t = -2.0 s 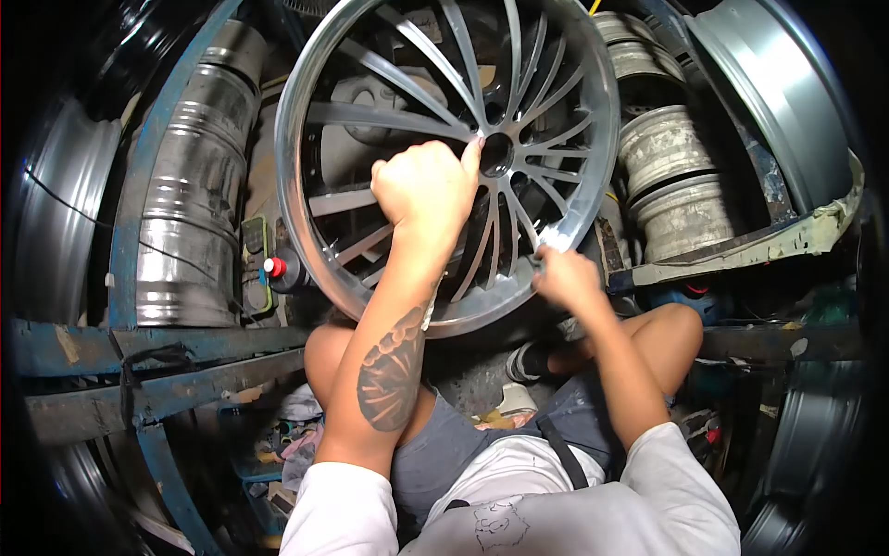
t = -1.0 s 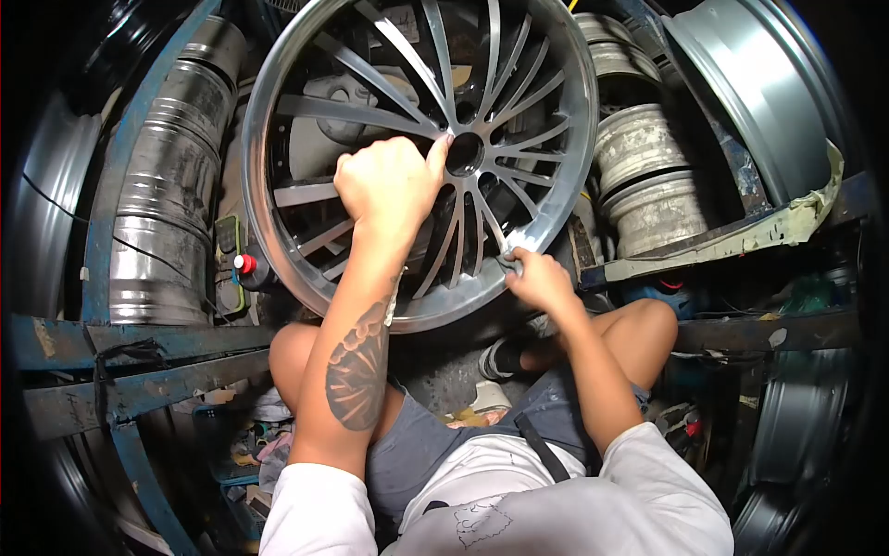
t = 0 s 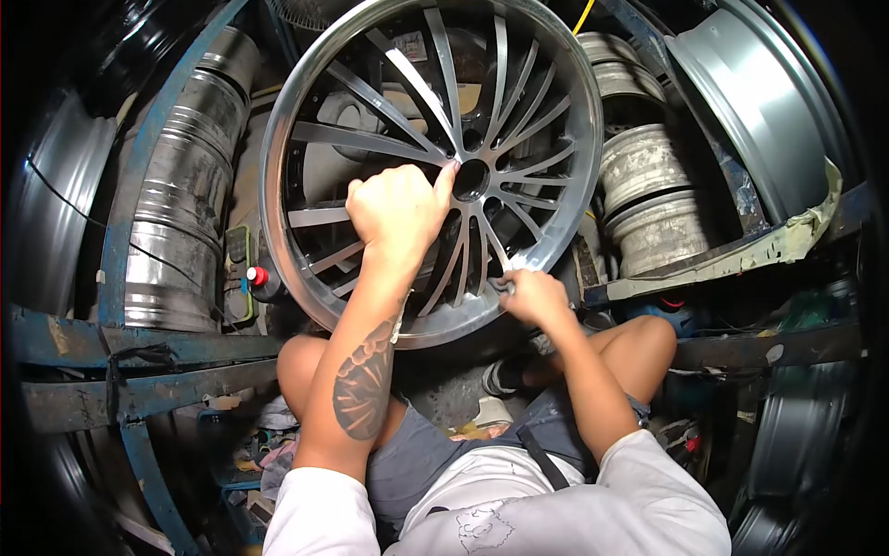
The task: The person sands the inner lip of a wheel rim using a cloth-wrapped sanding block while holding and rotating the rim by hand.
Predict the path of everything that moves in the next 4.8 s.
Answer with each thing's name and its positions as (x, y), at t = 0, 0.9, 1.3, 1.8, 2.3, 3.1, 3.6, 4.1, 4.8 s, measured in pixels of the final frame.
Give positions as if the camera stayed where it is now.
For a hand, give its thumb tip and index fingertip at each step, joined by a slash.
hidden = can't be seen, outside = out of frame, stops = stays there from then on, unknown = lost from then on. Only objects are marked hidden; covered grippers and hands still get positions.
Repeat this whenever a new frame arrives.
left hand: (451, 171)/(407, 194) (450, 170)/(405, 195) (454, 171)/(413, 200) (458, 159)/(427, 191) (456, 161)/(428, 191) (456, 157)/(424, 188) (449, 161)/(421, 192) (451, 162)/(421, 193) (453, 167)/(414, 198)
right hand: (505, 300)/(502, 287) (497, 316)/(496, 303) (506, 301)/(513, 291) (504, 294)/(511, 281) (506, 301)/(511, 283) (510, 295)/(506, 286) (509, 291)/(505, 282) (515, 283)/(510, 278) (517, 300)/(504, 285)

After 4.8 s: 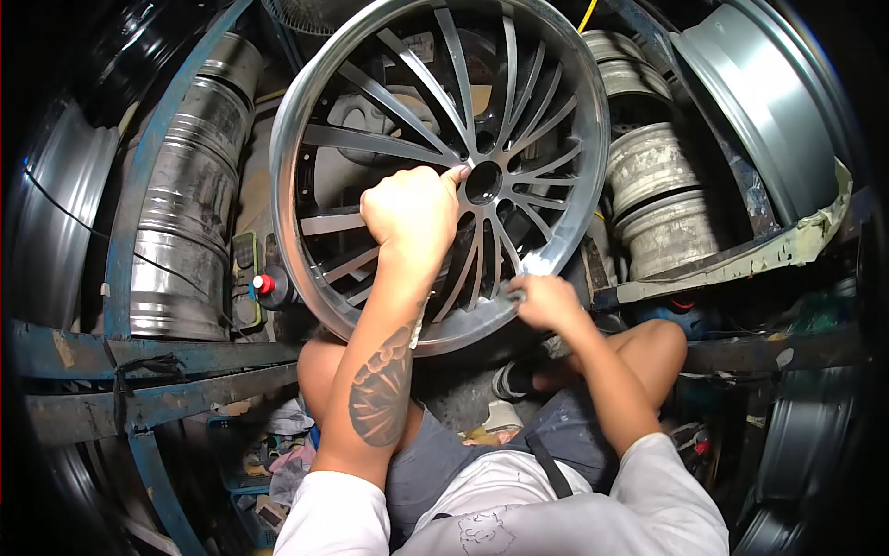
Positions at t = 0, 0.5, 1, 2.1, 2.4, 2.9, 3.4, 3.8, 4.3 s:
gray cloth-wrapped sanding block: (513, 292) (521, 287) (523, 293) (537, 286) (534, 289) (535, 284) (512, 309) (517, 303) (525, 294)
right hand: (527, 305)/(514, 290) (528, 300)/(517, 286) (533, 304)/(522, 288) (538, 296)/(537, 279) (537, 300)/(534, 284) (535, 297)/(534, 281) (522, 317)/(515, 303) (521, 322)/(513, 309) (531, 308)/(525, 292)

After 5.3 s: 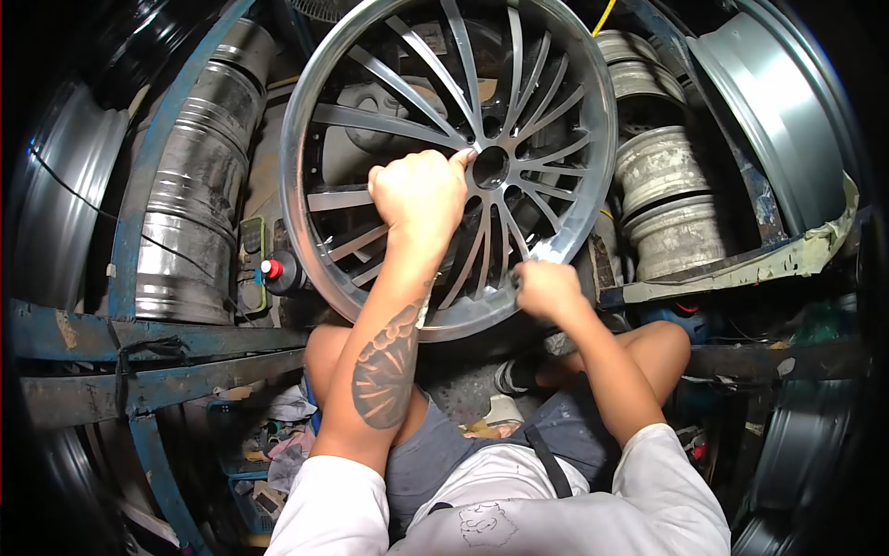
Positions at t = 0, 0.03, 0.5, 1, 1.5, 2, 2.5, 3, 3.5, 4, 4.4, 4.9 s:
gray cloth-wrapped sanding block: (517, 278) (507, 286) (508, 288) (511, 288) (510, 284) (514, 281) (514, 283) (523, 280) (524, 277) (518, 284) (511, 297) (514, 296)

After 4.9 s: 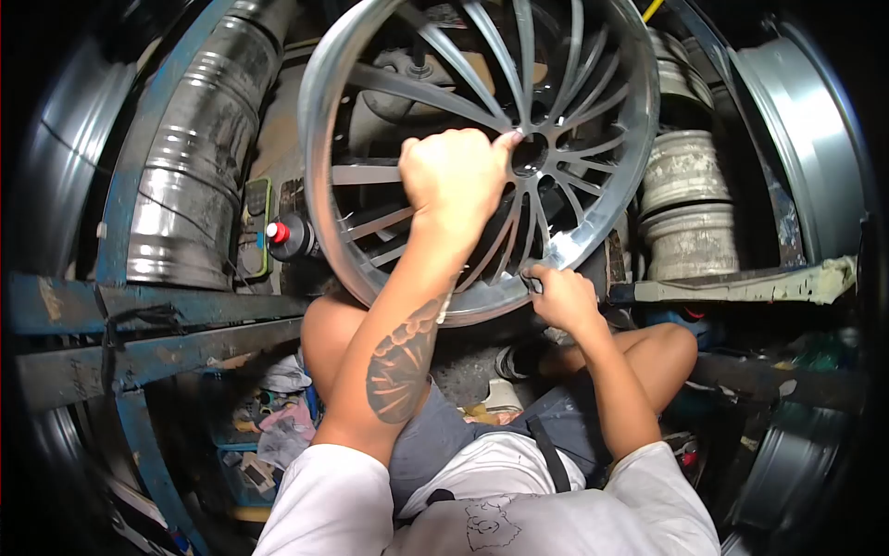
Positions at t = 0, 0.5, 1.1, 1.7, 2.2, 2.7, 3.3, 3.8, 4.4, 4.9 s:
gray cloth-wrapped sanding block: (532, 282) (526, 277) (515, 281) (542, 271) (552, 267) (543, 266) (522, 288) (529, 284) (541, 272) (534, 280)
left hand: (517, 137)/(462, 162) (486, 148)/(413, 177) (486, 141)/(413, 169) (500, 128)/(441, 160) (512, 126)/(460, 156) (512, 131)/(468, 162) (520, 127)/(470, 158) (512, 123)/(463, 157) (521, 131)/(473, 161) (524, 130)/(474, 158)
right hand: (541, 294)/(533, 276) (537, 293)/(532, 288) (528, 297)/(518, 286) (546, 284)/(544, 269) (550, 279)/(553, 265) (545, 278)/(545, 261) (523, 301)/(528, 285) (534, 293)/(536, 273) (542, 284)/(541, 269) (533, 293)/(536, 275)

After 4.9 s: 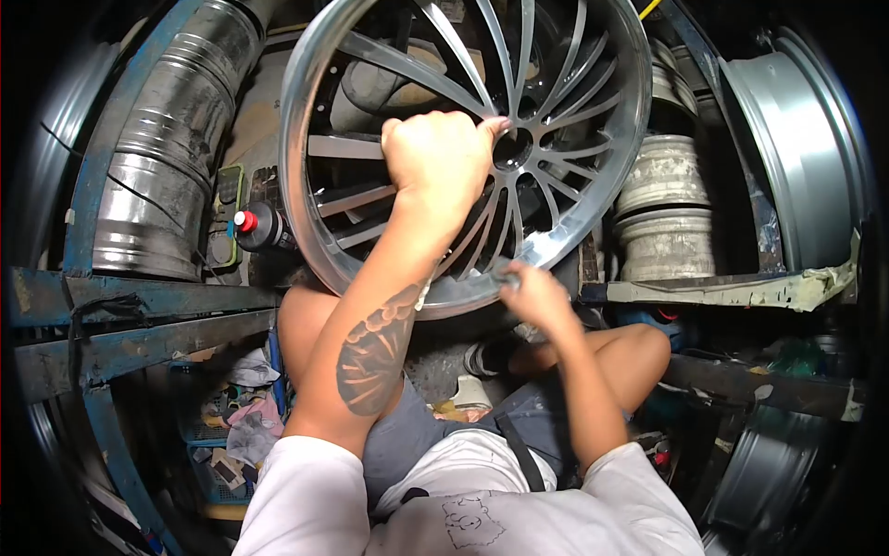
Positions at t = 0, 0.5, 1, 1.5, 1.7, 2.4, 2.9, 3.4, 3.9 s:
left hand: (504, 123)/(450, 149) (494, 118)/(449, 147) (490, 118)/(446, 146) (483, 116)/(440, 145) (484, 112)/(439, 142) (490, 125)/(439, 156) stops

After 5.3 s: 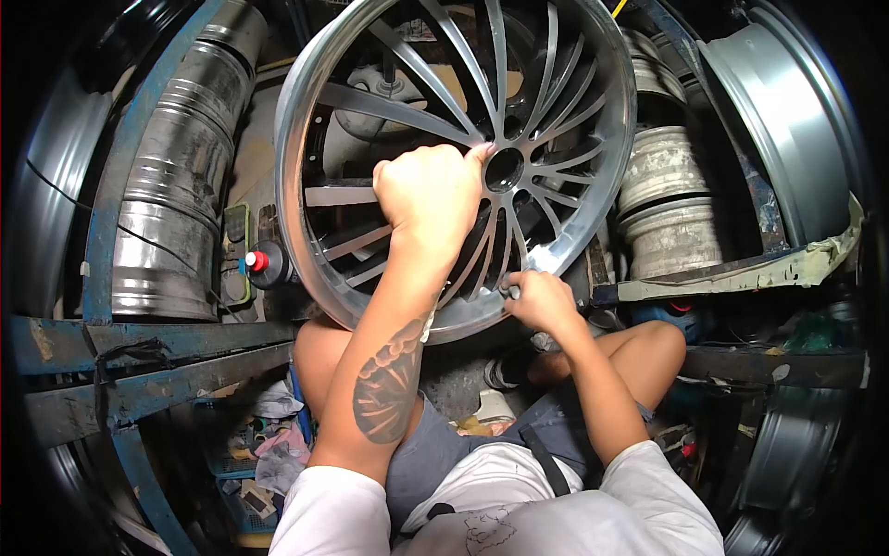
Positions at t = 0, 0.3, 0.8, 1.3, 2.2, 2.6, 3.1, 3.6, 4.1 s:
silver multi-spoke wheel rim: (490, 167) (488, 165) (489, 166) (496, 174) (497, 169) (465, 177) (472, 183) (502, 167) (489, 174)
gray cloth-wrapped sanding block: (508, 289) (521, 289) (531, 279) (523, 285) (595, 274) (549, 332) (543, 300) (530, 283) (524, 285)
left hand: (483, 152)/(442, 185) (482, 148)/(437, 177) (483, 151)/(435, 180) (483, 163)/(437, 193) (474, 157)/(408, 184) (436, 166)/(377, 205) (442, 178)/(386, 214) (489, 152)/(429, 181) (467, 161)/(406, 196)
right hand: (512, 305)/(512, 285) (517, 300)/(519, 286) (527, 297)/(527, 282) (522, 298)/(521, 282) (596, 294)/(583, 273) (562, 349)/(539, 337) (548, 315)/(530, 296) (530, 296)/(528, 283) (532, 296)/(525, 289)

